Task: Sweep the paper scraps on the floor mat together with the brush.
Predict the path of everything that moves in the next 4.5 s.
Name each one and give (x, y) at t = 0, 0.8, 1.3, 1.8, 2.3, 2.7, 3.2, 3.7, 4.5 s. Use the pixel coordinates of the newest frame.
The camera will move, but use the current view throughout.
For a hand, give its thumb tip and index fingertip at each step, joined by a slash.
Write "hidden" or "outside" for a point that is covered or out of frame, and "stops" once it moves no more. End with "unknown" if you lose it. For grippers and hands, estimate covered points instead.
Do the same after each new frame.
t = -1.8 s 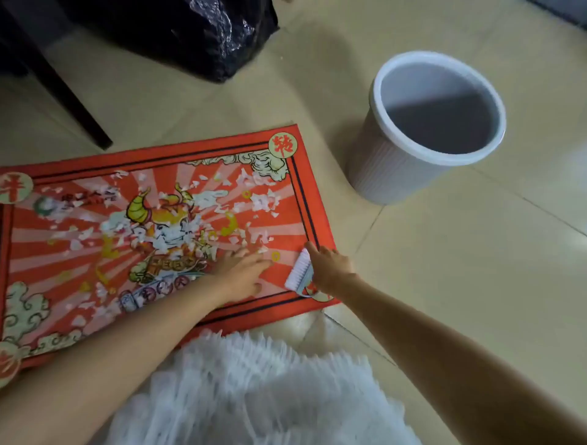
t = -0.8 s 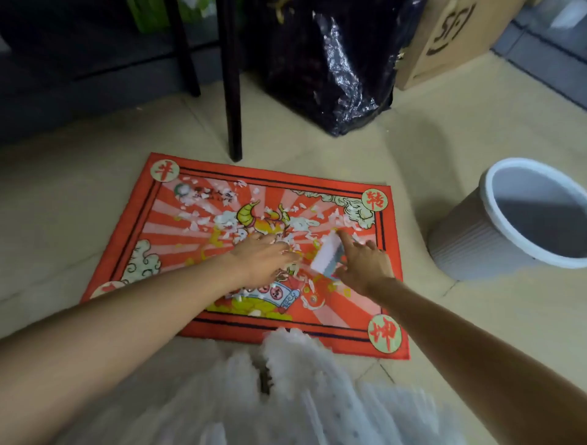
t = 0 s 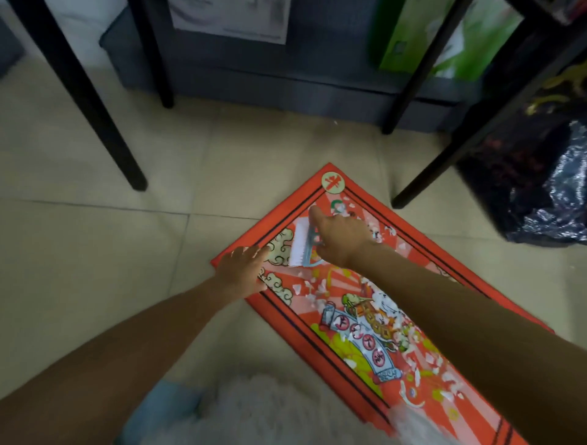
small blue scrub brush: (303, 242) (289, 278) (304, 282) (344, 281) (317, 283) (368, 283) (323, 287) (353, 292) (320, 291)
white paper scraps: (381, 298) (381, 298) (380, 287) (383, 304) (384, 291) (387, 311) (386, 289) (385, 294) (389, 301)
left hand: (266, 284)/(268, 245) (283, 305)/(279, 251) (283, 305)/(284, 251) (281, 307)/(284, 252) (300, 318)/(295, 257) (313, 320)/(312, 260) (303, 322)/(306, 262) (308, 325)/(314, 265) (310, 321)/(310, 265)
right hand: (321, 239)/(315, 208) (297, 272)/(281, 253) (313, 275)/(294, 256) (352, 277)/(334, 247) (327, 277)/(312, 251) (371, 283)/(362, 247) (334, 282)/(322, 261) (356, 287)/(344, 261) (329, 281)/(318, 257)

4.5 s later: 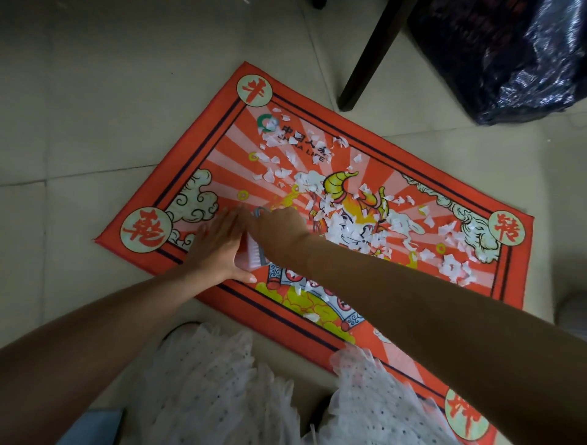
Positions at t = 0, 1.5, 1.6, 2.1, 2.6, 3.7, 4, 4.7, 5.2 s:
small blue scrub brush: (255, 244) (248, 132) (249, 132) (280, 176) (301, 177) (279, 118) (297, 146) (280, 127) (238, 111)
white paper scraps: (353, 229) (344, 221) (344, 221) (348, 224) (354, 227) (350, 225) (354, 229) (348, 224) (342, 222)
left hand: (256, 282)/(242, 211) (255, 194)/(227, 143) (255, 195)/(228, 143) (254, 191)/(244, 155) (252, 194)/(249, 160) (273, 173)/(258, 138) (268, 181)/(258, 144) (265, 183)/(249, 144) (255, 177)/(237, 144)
right hand: (264, 228)/(243, 198) (263, 140)/(255, 127) (263, 134)/(257, 126) (276, 163)/(276, 155) (314, 154)/(301, 153) (281, 108)/(287, 102) (307, 127)/(303, 127) (306, 126)/(279, 113) (242, 109)/(241, 103)

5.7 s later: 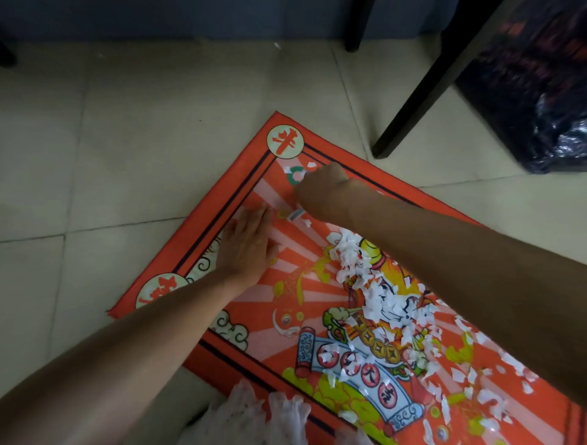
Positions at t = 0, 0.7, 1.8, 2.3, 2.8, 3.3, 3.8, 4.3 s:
small blue scrub brush: (299, 212) (318, 205) (309, 195) (332, 212) (314, 165) (342, 214) (359, 224) (351, 190)
left hand: (281, 243)/(267, 207) (279, 246)/(274, 211) (273, 231)/(273, 197) (291, 241)/(289, 207) (301, 250)/(293, 212) (300, 250)/(294, 212) (299, 256)/(297, 218) (318, 257)/(316, 219)
right hand: (305, 202)/(307, 190) (352, 211)/(308, 186) (313, 187)/(309, 176) (362, 199)/(337, 187) (331, 158)/(324, 149) (352, 186)/(345, 180) (380, 206)/(359, 193) (373, 186)/(360, 166)

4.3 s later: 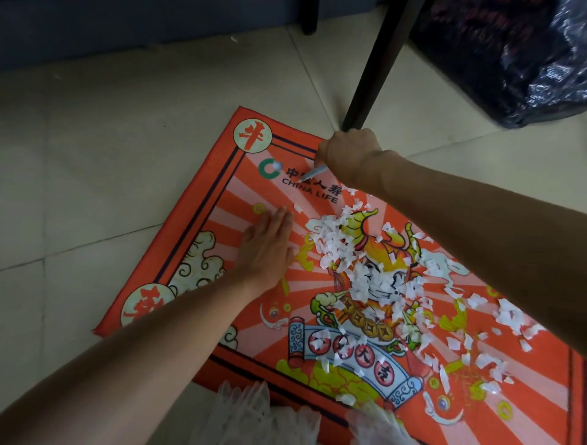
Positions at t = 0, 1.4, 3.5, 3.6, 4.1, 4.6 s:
small blue scrub brush: (317, 172) (322, 204) (309, 232) (318, 244) (349, 242) (373, 168)
left hand: (297, 243)/(289, 206) (295, 271)/(288, 236) (284, 261)/(270, 226) (282, 265)/(272, 231) (287, 262)/(285, 227) (309, 236)/(312, 204)
right hand: (337, 163)/(324, 145) (348, 195)/(329, 177) (316, 204)/(311, 199) (326, 219)/(317, 211) (372, 220)/(343, 214) (372, 165)/(386, 146)

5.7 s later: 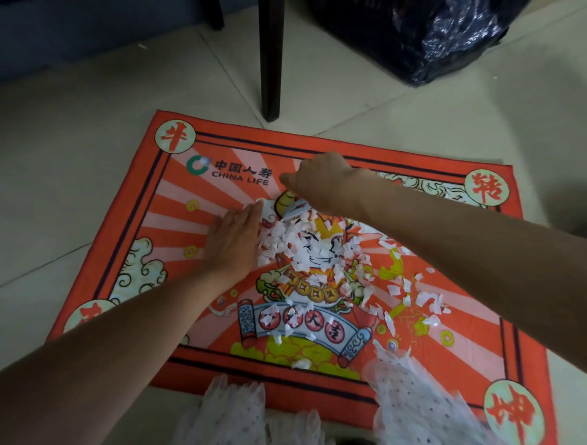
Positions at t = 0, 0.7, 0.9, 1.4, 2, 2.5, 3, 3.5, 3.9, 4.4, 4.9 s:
small blue scrub brush: (298, 210) (303, 171) (299, 191) (306, 233) (309, 185) (285, 199) (305, 210) (344, 168) (368, 167) (327, 200) (351, 203)
left hand: (253, 238)/(256, 197) (247, 243)/(253, 200) (247, 244)/(251, 201) (246, 274)/(252, 227) (249, 279)/(241, 222) (246, 278)/(248, 220) (238, 275)/(250, 218) (239, 275)/(261, 211) (243, 281)/(263, 215) (252, 276)/(271, 209) (260, 281)/(271, 204)
right hand: (308, 179)/(278, 164) (305, 164)/(307, 144) (317, 175)/(297, 164) (329, 215)/(299, 201) (321, 176)/(314, 163) (294, 182)/(278, 174) (318, 185)/(293, 185) (352, 148)/(344, 139) (387, 153)/(376, 139) (339, 181)/(326, 174) (349, 169)/(340, 158)

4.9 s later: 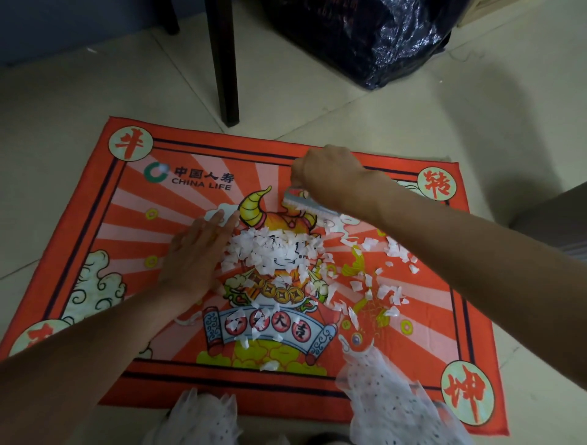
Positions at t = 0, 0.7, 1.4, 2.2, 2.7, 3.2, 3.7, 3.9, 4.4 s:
small blue scrub brush: (308, 204) (292, 185) (312, 215) (355, 197) (386, 191) (386, 188) (358, 215) (361, 214) (371, 210)
white paper scraps: (280, 253) (282, 254) (286, 256) (312, 254) (314, 254) (314, 257) (320, 256) stops
left hand: (225, 286)/(231, 208) (245, 288)/(247, 209) (236, 274)/(258, 217) (263, 274)/(302, 212) (267, 273)/(306, 215) (264, 290)/(308, 220) (281, 279)/(304, 208) (282, 279)/(291, 212) (277, 277)/(297, 212)
right hand: (303, 171)/(295, 161) (301, 165)/(288, 154) (307, 179)/(291, 175) (352, 164)/(331, 159) (391, 153)/(366, 147) (387, 169)/(380, 162) (366, 192)/(349, 188) (342, 210)/(321, 201) (370, 179)/(365, 175)

